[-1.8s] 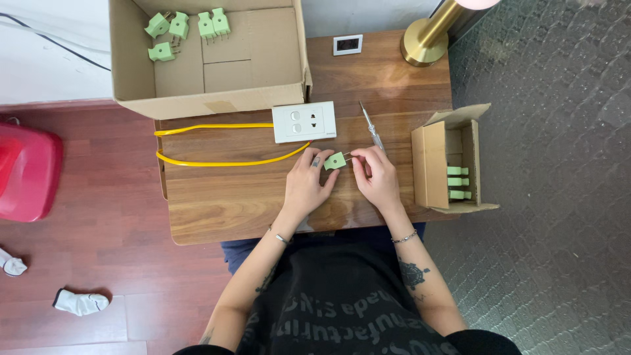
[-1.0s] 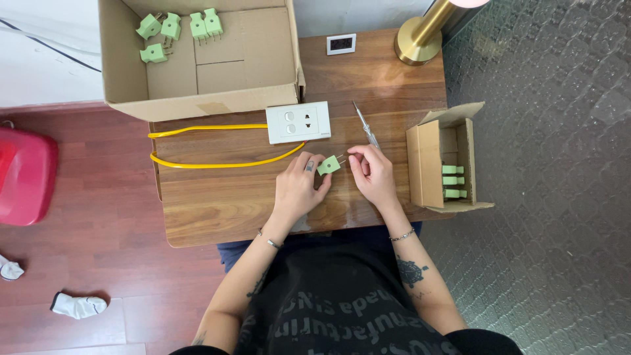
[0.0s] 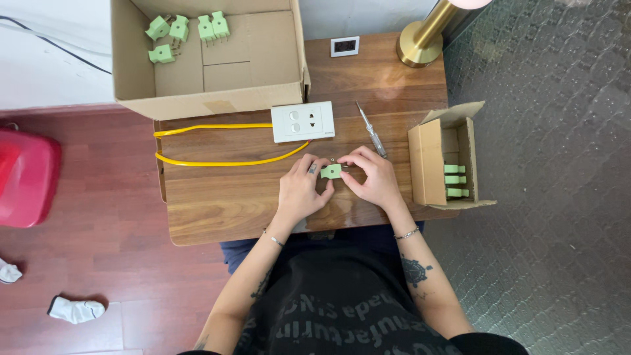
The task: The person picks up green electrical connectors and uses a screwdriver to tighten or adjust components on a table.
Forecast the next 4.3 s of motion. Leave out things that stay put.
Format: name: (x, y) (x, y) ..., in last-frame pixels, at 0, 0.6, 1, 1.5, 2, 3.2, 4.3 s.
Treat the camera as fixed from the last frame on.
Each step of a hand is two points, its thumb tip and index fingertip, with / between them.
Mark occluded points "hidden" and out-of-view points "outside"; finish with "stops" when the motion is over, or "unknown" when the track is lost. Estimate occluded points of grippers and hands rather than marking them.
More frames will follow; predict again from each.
green plug cover half: (331, 171) (331, 172) (332, 173) (340, 152) (340, 154) (344, 146) (347, 146)
right hand: (340, 173)/(340, 164) (335, 182)/(336, 166) (335, 182)/(335, 166) (344, 163)/(345, 145) (350, 158)/(343, 147) (351, 155)/(345, 148) (347, 168)/(346, 166)

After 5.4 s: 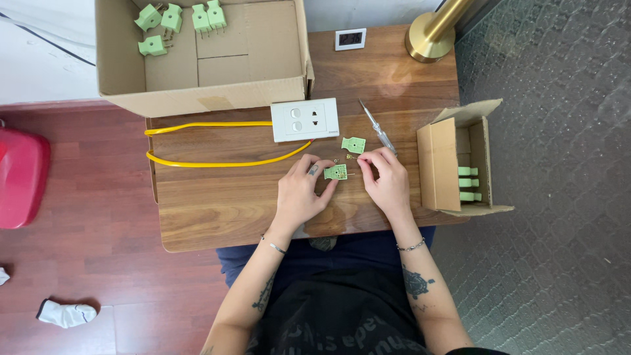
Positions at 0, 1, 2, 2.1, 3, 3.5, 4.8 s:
brass plug prong: (350, 175) (349, 174) (348, 173) (347, 174) (352, 160) hidden (351, 160)
left hand: (334, 183)/(332, 168) (334, 183)/(332, 168) (334, 182)/(332, 168) (334, 181)/(333, 167) (334, 182)/(333, 168) (334, 183)/(333, 168) (313, 167)/(312, 165)
right hand: (361, 160)/(360, 161) (350, 171)/(351, 170) (352, 175)/(353, 176) (353, 174)/(353, 175) (358, 164)/(357, 162) (346, 176)/(346, 164) (344, 179)/(343, 168)

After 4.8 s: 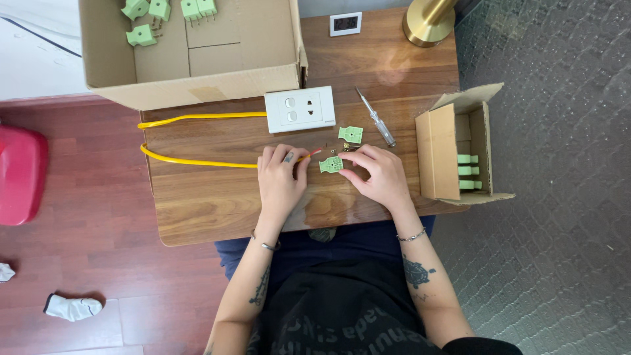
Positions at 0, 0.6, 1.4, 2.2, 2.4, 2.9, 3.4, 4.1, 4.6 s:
left hand: (308, 158)/(308, 155) (321, 168)/(319, 170) stops
right hand: (340, 170)/(339, 158) (341, 170)/(339, 158) (340, 170)/(340, 159) (339, 170)/(341, 159) (339, 170)/(340, 158) (339, 170)/(340, 158) (339, 170)/(340, 158) (348, 160)/(348, 153) (350, 156)/(347, 154)

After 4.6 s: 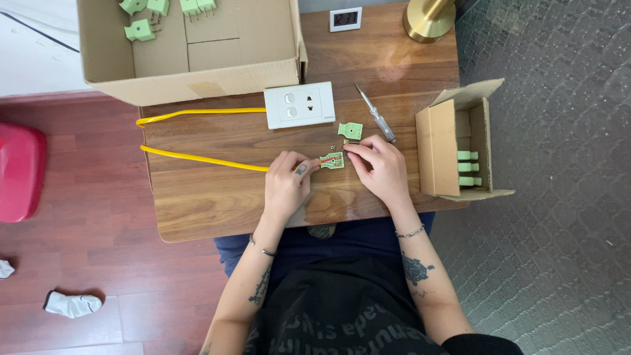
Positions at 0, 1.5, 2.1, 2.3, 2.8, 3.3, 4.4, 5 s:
brass plug prong: (349, 141) (349, 141) (349, 141) (349, 141) (350, 142) (345, 155) stops
brass plug prong: (345, 147) (340, 163) (341, 163) (344, 162) (345, 162) (345, 162) hidden (344, 162)
right hand: (349, 152)/(347, 150) (345, 160)/(344, 162) (343, 161)/(343, 162) (354, 148)/(352, 148) (359, 145)/(360, 145) (351, 153)/(352, 154) (342, 160)/(341, 156) (348, 154)/(345, 147)

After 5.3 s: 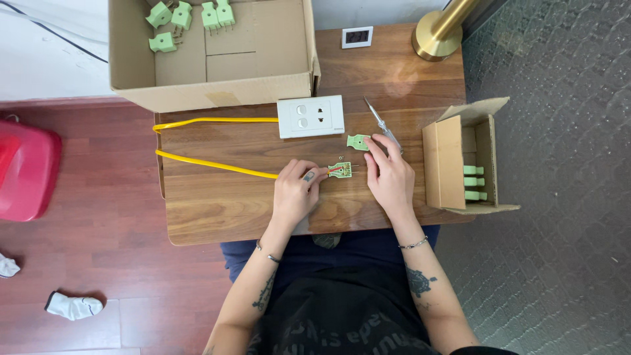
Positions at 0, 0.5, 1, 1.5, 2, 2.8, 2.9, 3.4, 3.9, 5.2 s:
green plug cover half: (359, 142) (358, 147) (360, 151) (358, 150) (344, 167) (340, 172) (340, 173) (340, 176) (342, 178) (345, 174)
left hand: (323, 171)/(325, 173) (324, 172)/(323, 174) (324, 172)/(325, 174) (324, 171)/(325, 174) (324, 172)/(325, 173) (325, 175)/(326, 174) (325, 176)/(327, 173) (340, 181)/(338, 171) (338, 181)/(337, 177) (343, 180)/(337, 181)
right hand: (368, 153)/(365, 142) (366, 154)/(365, 149) (372, 153)/(368, 146) (360, 158)/(365, 145) (347, 174)/(349, 159) (344, 178)/(344, 165) (345, 178)/(344, 167) (346, 180)/(345, 172) (348, 176)/(347, 174) (346, 175)/(345, 166)

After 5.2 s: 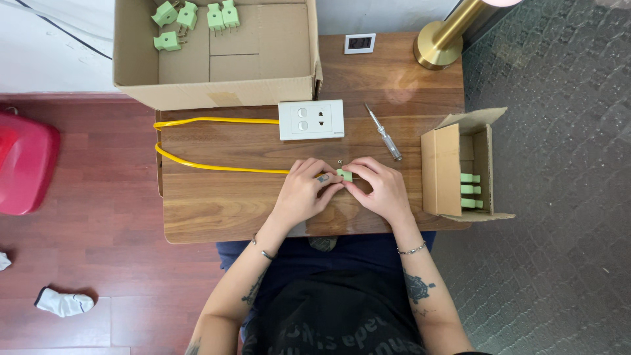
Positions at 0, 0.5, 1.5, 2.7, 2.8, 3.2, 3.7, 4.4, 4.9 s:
left hand: (341, 184)/(336, 185) (325, 169)/(332, 169) (324, 168)/(323, 167) (338, 179)/(337, 177) (338, 178)/(337, 177) (336, 181)/(337, 176) (333, 183)/(337, 179) (330, 182)/(339, 178) (334, 189)/(338, 181)

